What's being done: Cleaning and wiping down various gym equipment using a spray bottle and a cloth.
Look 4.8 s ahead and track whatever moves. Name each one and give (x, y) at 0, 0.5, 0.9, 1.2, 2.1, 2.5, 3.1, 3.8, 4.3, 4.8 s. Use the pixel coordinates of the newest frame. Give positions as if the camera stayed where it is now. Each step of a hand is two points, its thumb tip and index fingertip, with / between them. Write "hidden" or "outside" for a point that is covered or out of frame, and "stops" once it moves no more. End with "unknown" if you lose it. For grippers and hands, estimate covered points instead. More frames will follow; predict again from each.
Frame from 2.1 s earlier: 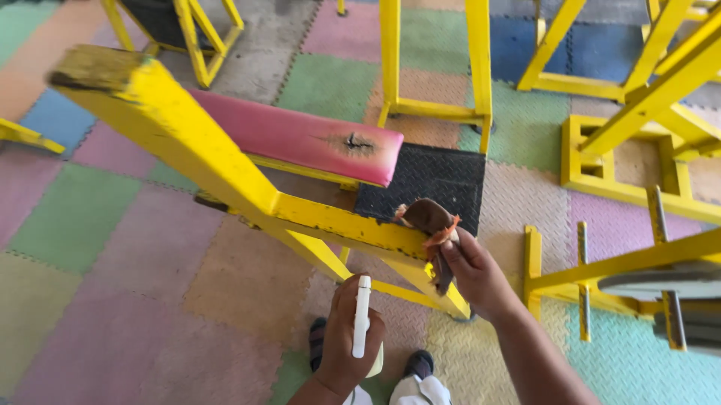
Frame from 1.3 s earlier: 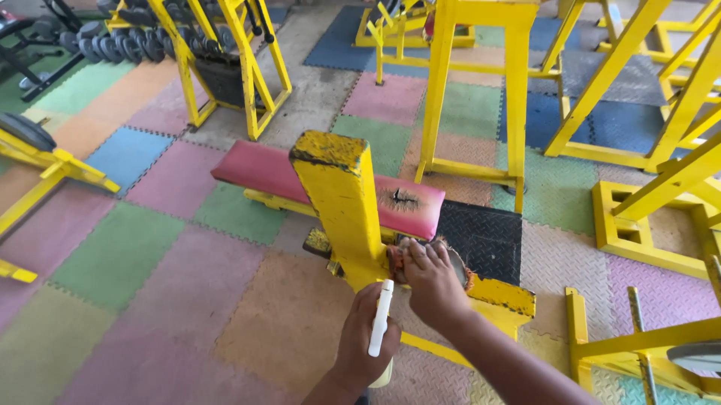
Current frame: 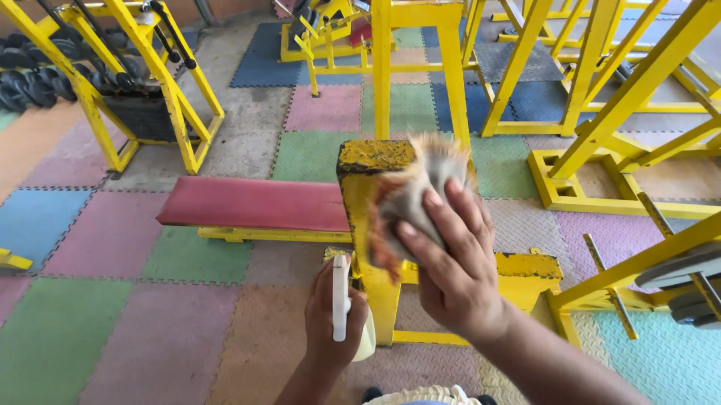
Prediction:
spray bottle with white trigger: (345, 309) (339, 309) (362, 320) (366, 325) (347, 326) (351, 329) (349, 330) (352, 336) (351, 340) (358, 343)
brown and orange rag: (419, 205) (398, 250) (418, 303) (425, 328) (391, 253) (398, 283) (406, 232) (398, 239) (383, 252) (413, 259)
left hand: (354, 297)/(343, 259) (351, 297)/(338, 262) (372, 311)/(371, 280) (379, 318)/(375, 283) (359, 309)/(351, 283) (362, 317)/(355, 287) (358, 320)/(349, 286) (361, 325)/(357, 295) (360, 331)/(356, 294) (369, 335)/(365, 299)
right hand: (424, 242)/(410, 214) (404, 275)/(379, 253) (415, 323)/(396, 302) (426, 343)/(408, 336) (396, 283)/(372, 262) (412, 312)/(388, 291) (412, 274)/(388, 252) (389, 270)/(396, 241) (395, 287)/(388, 250) (405, 287)/(400, 257)

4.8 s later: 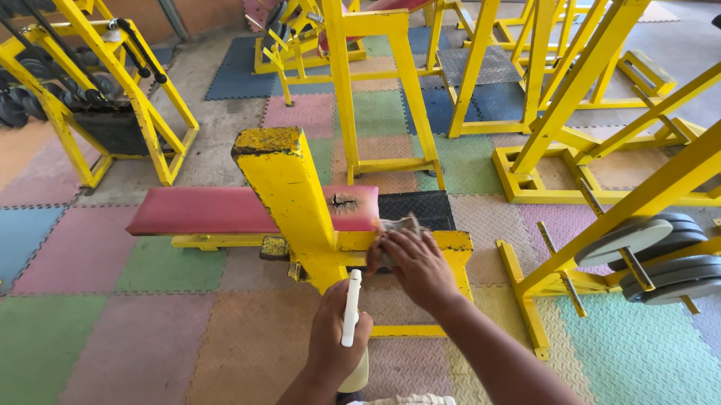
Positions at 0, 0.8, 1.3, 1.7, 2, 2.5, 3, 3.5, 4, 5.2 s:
spray bottle with white trigger: (351, 322) (348, 314) (327, 280) (322, 276) (322, 282) (324, 286) (342, 295) (357, 302) (354, 297) (378, 320)
brown and orange rag: (394, 240) (419, 233) (393, 147) (409, 217) (420, 241) (374, 241) (403, 286) (470, 178) (447, 267) (479, 260)
left hand: (361, 314)/(353, 280) (356, 308)/(352, 274) (338, 276)/(336, 241) (335, 265)/(332, 241) (331, 277)/(332, 246) (337, 280)/(337, 249) (354, 291)/(362, 263) (370, 298)/(375, 265) (368, 295)/(376, 257) (392, 320)/(401, 280)
right hand: (390, 267)/(383, 238) (428, 246)/(423, 217) (362, 183)/(359, 146) (389, 241)/(393, 208) (392, 263)/(401, 237) (372, 251)/(371, 234) (405, 310)/(405, 288) (440, 211)/(455, 180) (446, 299)/(439, 268) (460, 271)/(469, 253)

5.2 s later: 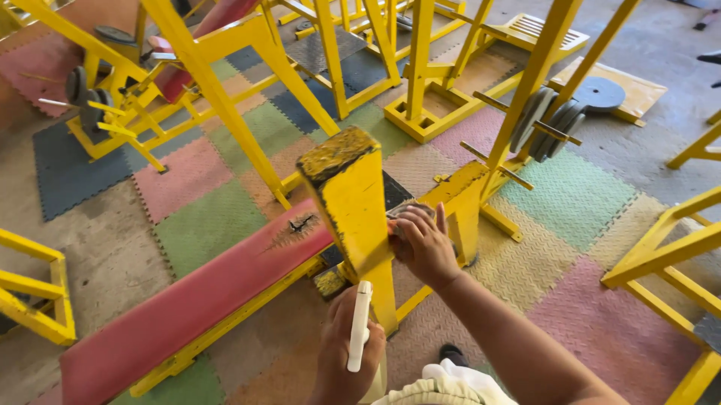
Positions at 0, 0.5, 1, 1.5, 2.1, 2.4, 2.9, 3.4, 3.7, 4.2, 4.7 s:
spray bottle with white trigger: (360, 337) (367, 338) (363, 335) (356, 342) (393, 354) (427, 358) (546, 368) (618, 346) (625, 345) outside outside
brown and orange rag: (410, 219) (480, 208) (441, 233) (382, 270) (415, 300) (443, 309) (549, 323) (626, 312) (657, 330) outside outside
left hand: (372, 328)/(359, 287) (378, 327)/(366, 288) (374, 326)/(360, 288) (367, 332)/(352, 295) (405, 349)/(400, 310) (440, 354)/(439, 313) (554, 369)/(564, 326) (632, 354)/(647, 312) (635, 357)/(662, 324) outside outside
right hand: (400, 237)/(399, 218) (470, 205)/(477, 193) (440, 232)/(454, 217) (382, 273)/(399, 251) (422, 295)/(415, 283) (452, 309)/(445, 295) (558, 327)/(547, 312) (638, 319)/(628, 302) (666, 339)/(660, 322) outside outside

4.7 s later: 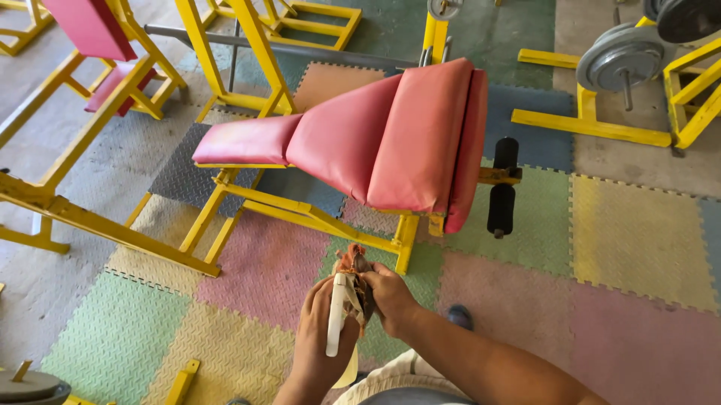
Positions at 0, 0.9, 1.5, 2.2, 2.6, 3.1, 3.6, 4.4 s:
spray bottle with white trigger: (338, 326) (485, 251) (449, 255) (471, 193) (480, 168) (465, 193) (456, 220) (467, 230)
brown and orange rag: (356, 281) (500, 208) (493, 205) (506, 184) (497, 126) (437, 111) (425, 136) (442, 212)
left hand: (351, 319)/(338, 278) (495, 248)/(479, 212) (456, 241)/(446, 230) (482, 176)/(472, 173) (486, 162)/(471, 147) (465, 188)/(441, 175) (456, 215)/(429, 204) (470, 226)/(443, 210)
right hand: (361, 273)/(352, 265) (519, 197)/(503, 192) (510, 196)/(496, 193) (518, 166)/(503, 166) (500, 117)/(489, 117) (440, 114)/(434, 101) (426, 154)/(420, 140) (463, 218)/(449, 227)

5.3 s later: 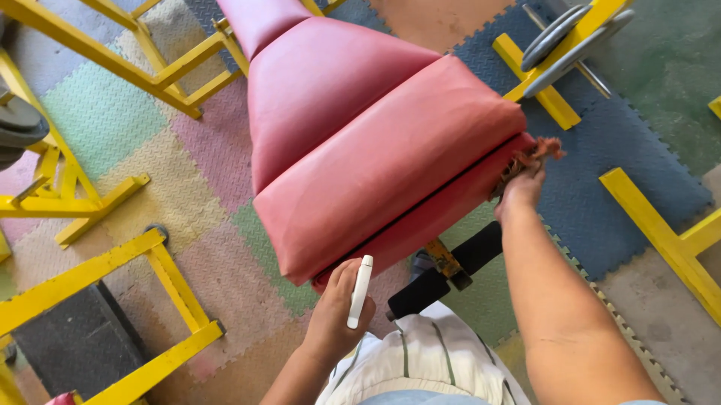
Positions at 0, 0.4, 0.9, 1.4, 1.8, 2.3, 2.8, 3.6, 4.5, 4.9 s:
spray bottle with white trigger: (358, 299) (294, 317) (235, 342) (256, 340) (307, 333) (363, 307) (382, 287) (363, 300) (266, 359) (211, 382)
brown and orange rag: (526, 163) (399, 256) (350, 278) (394, 254) (353, 270) (511, 203) (509, 185) (460, 222) (387, 247) (376, 261)
left hand: (367, 299)/(361, 258) (304, 320)/(301, 277) (244, 345)/(243, 302) (266, 342)/(268, 298) (316, 334)/(318, 290) (370, 311)/(371, 269) (390, 291)/(387, 250) (372, 307)/(370, 264) (275, 363)/(278, 318) (222, 383)/(223, 338)
right hand: (538, 158)/(535, 150) (406, 234)/(398, 230) (367, 255)/(354, 247) (373, 265)/(395, 245) (365, 297)/(342, 288) (521, 188)/(499, 180) (525, 173)/(501, 162) (466, 212)/(455, 203) (403, 236)/(390, 226) (387, 250)/(381, 236)

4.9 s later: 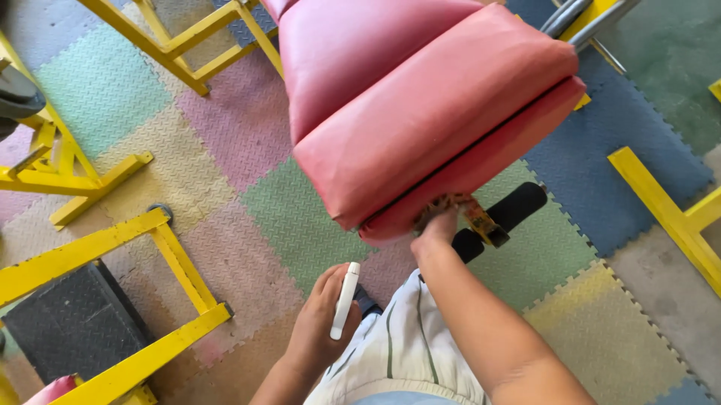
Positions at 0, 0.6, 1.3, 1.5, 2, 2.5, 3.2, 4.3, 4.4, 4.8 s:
spray bottle with white trigger: (344, 304) (312, 317) (321, 318) (341, 305) (383, 271) (350, 292) (289, 306) (284, 267) (293, 256) (309, 233)
brown and orange rag: (439, 210) (377, 244) (334, 212) (362, 194) (468, 122) (472, 118) (360, 189) (335, 203) (332, 190) (446, 97)
left hand: (353, 305)/(349, 263) (320, 321)/(315, 279) (331, 307)/(317, 267) (351, 297)/(338, 258) (389, 263)/(378, 236) (357, 279)/(341, 260) (300, 298)/(287, 266) (295, 270)/(288, 235) (303, 259)/(296, 225) (319, 231)/(312, 197)
right hand: (452, 197)/(440, 187) (392, 225)/(371, 220) (336, 246)/(328, 209) (355, 225)/(349, 199) (450, 135)/(453, 107) (455, 133)/(460, 105) (333, 209)/(341, 185) (316, 231)/(309, 215) (315, 210)/(309, 194) (420, 100)/(433, 84)

